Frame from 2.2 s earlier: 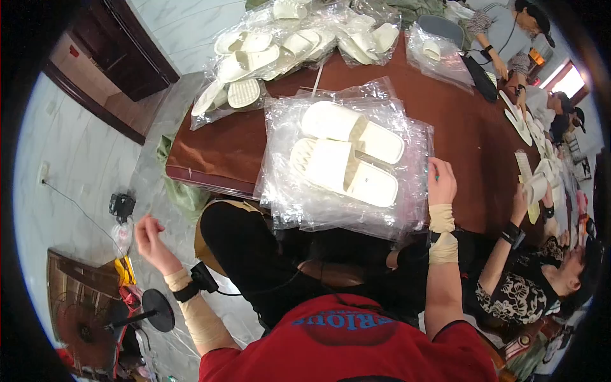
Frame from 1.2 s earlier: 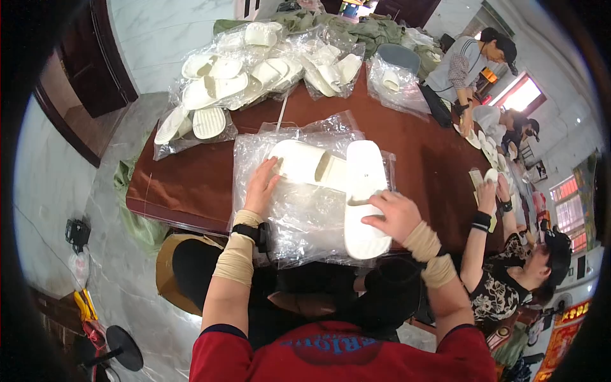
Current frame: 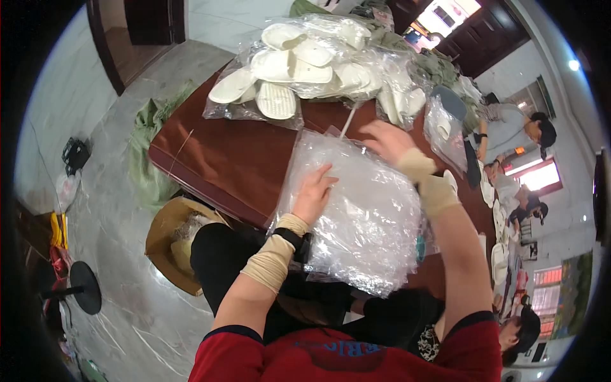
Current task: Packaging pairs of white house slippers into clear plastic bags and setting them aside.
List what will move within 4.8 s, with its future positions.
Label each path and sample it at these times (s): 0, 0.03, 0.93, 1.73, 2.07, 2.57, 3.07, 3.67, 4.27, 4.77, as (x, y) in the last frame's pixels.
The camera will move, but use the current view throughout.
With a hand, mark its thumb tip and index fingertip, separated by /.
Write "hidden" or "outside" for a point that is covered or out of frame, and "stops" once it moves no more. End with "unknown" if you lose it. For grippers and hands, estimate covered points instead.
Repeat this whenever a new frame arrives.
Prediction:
pair of white slippers: (291, 61) (291, 61) (332, 116) (358, 193) (350, 193) (369, 202) (362, 201) (369, 205) (366, 209) (383, 214)
clear plastic bag: (294, 57) (294, 57) (336, 106) (361, 197) (351, 199) (361, 205) (353, 203) (358, 206) (354, 208) (351, 206)
left hand: (325, 189)/(332, 178) (327, 189)/(335, 179) (334, 194)/(342, 182) (330, 180)/(328, 167) (323, 188)/(330, 176) (326, 186)/(333, 175) (317, 182)/(324, 174) (320, 186)/(327, 177) (325, 187)/(333, 171) (322, 180)/(321, 156)
right hand: (369, 143)/(366, 131) (354, 139)/(351, 127) (380, 93)/(375, 77) (412, 189)/(407, 180) (373, 179)/(376, 168) (420, 198)/(412, 201) (410, 204)/(418, 194) (411, 204)/(405, 201) (390, 210)/(401, 199) (418, 210)/(417, 197)

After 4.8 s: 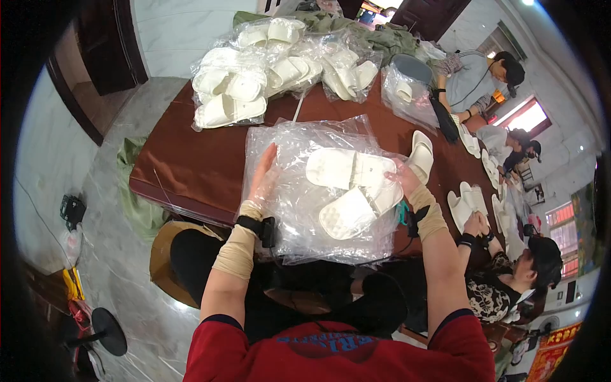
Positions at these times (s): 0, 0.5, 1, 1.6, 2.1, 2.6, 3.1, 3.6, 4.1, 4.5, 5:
pair of white slippers: (355, 186) (357, 185) (447, 138) (338, 188) stops
teal-handled scissors: (401, 212) (401, 212) (401, 212) (401, 212) (401, 212) (397, 207) (416, 215) (339, 210) (388, 194) (404, 215) (407, 215)
left hand: (282, 168)/(277, 146) (301, 181)/(297, 151) (284, 192)/(272, 162) (279, 188)/(269, 162) (301, 183)/(300, 174) (292, 185)/(292, 181) (292, 181)/(292, 178) (301, 164)/(299, 163) (253, 163)/(258, 161) (138, 243)/(141, 240) (157, 205)/(152, 194)
right hand: (388, 173)/(385, 161) (386, 170)/(386, 157) (471, 167)/(474, 160) (367, 195)/(370, 188) (369, 195)/(371, 189) (396, 209)/(405, 199) (412, 213)/(414, 206) (342, 218)/(342, 191) (387, 198)/(390, 180) (404, 199)/(408, 195) (350, 207)/(345, 198)

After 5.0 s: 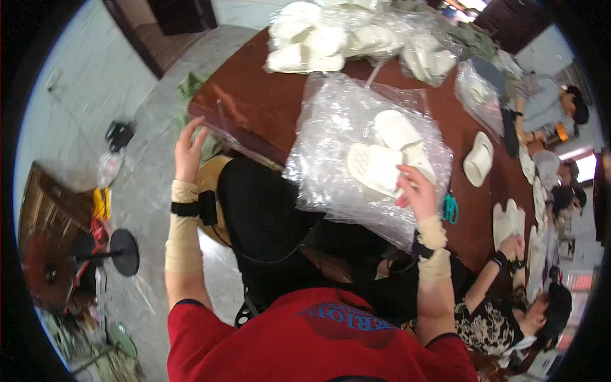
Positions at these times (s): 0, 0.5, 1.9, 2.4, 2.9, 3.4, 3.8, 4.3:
pair of white slippers: (391, 158) (401, 173) (457, 112) stops
pair of white slippers: (305, 52) (305, 52) (305, 52) (303, 55) (397, 126) (377, 168) (383, 166) (376, 169)
clear plastic bag: (305, 52) (305, 52) (305, 52) (302, 57) (394, 117) (381, 166) (390, 165) (390, 163)
left hand: (207, 134)/(203, 122) (373, 136)/(380, 121) (364, 147)/(373, 132) (365, 150)/(373, 136) (356, 146)/(361, 130) (350, 126)/(351, 121) (355, 113)/(361, 107) (341, 102)/(349, 97)
right hand: (401, 179)/(398, 169) (419, 201)/(421, 187) (388, 77)/(390, 75) (338, 58)/(339, 60) (447, 138)/(444, 128) (408, 199)/(411, 190) (408, 197)/(412, 187) (419, 197)/(417, 188)

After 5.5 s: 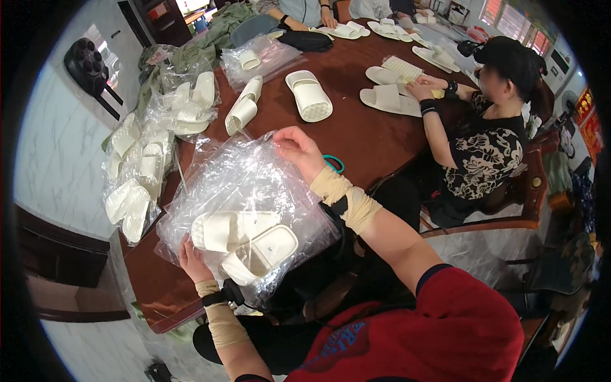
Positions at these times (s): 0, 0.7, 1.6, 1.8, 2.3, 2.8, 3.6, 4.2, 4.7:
pair of white slippers: (246, 243) (248, 241) (250, 236) (252, 233) (290, 170) (240, 153) (234, 224) (235, 219) (235, 219)
clear plastic bag: (248, 210) (235, 216) (236, 220) (236, 220) (232, 226) stops
left hand: (186, 244)/(186, 235) (207, 247)/(194, 236) (211, 244)/(197, 235) (212, 241)/(198, 231) (215, 240)/(200, 230) (215, 240)/(200, 231) (202, 246)/(193, 239) (212, 263)/(209, 256) (228, 241)/(224, 234)
right hand: (277, 152)/(278, 140) (275, 149)/(276, 152) (279, 222)/(271, 205) (279, 223)/(269, 205) (322, 148)/(319, 141) (294, 137)/(290, 122) (262, 218)/(253, 207) (259, 326)/(256, 311) (292, 176)/(290, 173)

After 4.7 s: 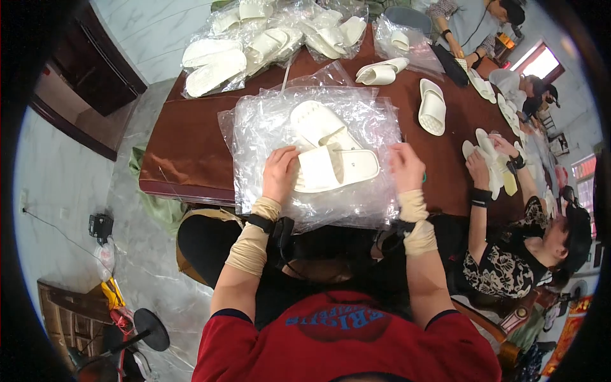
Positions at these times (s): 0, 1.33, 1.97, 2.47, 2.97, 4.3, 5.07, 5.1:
pair of white slippers: (329, 150) (329, 150) (329, 150) (329, 150) (329, 150) (329, 150) (315, 148) (316, 148)
teal-handled scissors: hidden (322, 178) (324, 173) (370, 125) (368, 145) (416, 162) stops
left hand: (294, 161)/(297, 153) (280, 141)/(277, 138) (276, 141)/(274, 137) (320, 200)/(332, 194) (368, 238)/(367, 237) (167, 244)/(169, 244) (279, 150)/(281, 142) (283, 152)/(286, 144)
right hand: (391, 157)/(391, 153) (337, 147)/(298, 174) (325, 153)/(305, 163) (393, 108)/(360, 98) (362, 138)/(366, 122) (423, 159)/(423, 154) (330, 158)/(332, 150) (332, 160)/(333, 152)

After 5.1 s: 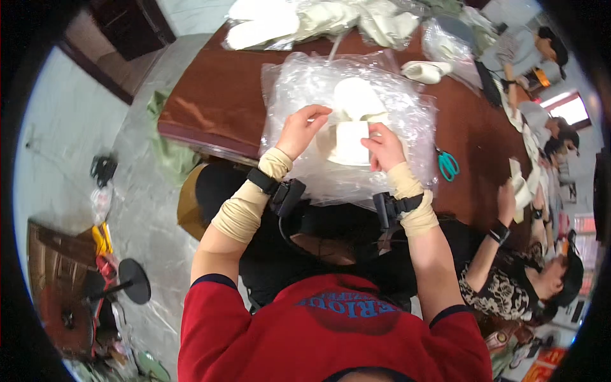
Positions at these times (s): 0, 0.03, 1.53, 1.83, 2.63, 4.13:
pair of white slippers: (426, 72) (426, 72) (426, 72) (433, 75) (484, 117) (484, 117)
pair of white slippers: (358, 124) (359, 124) (475, 137) stops
bagged pair of white slippers: (390, 25) (390, 25) (390, 25) (390, 25) (387, 16) (362, 105)
left hand: (324, 116)/(327, 109) (327, 119)/(331, 112) (336, 142)/(342, 121) (333, 138)/(337, 117) (338, 134)/(340, 115) (335, 136)/(333, 117)
right hand: (372, 138)/(374, 131) (373, 140)/(374, 133) (459, 107)/(461, 103) (424, 82)/(413, 56) (383, 42)/(386, 23) (432, 122)/(430, 119)

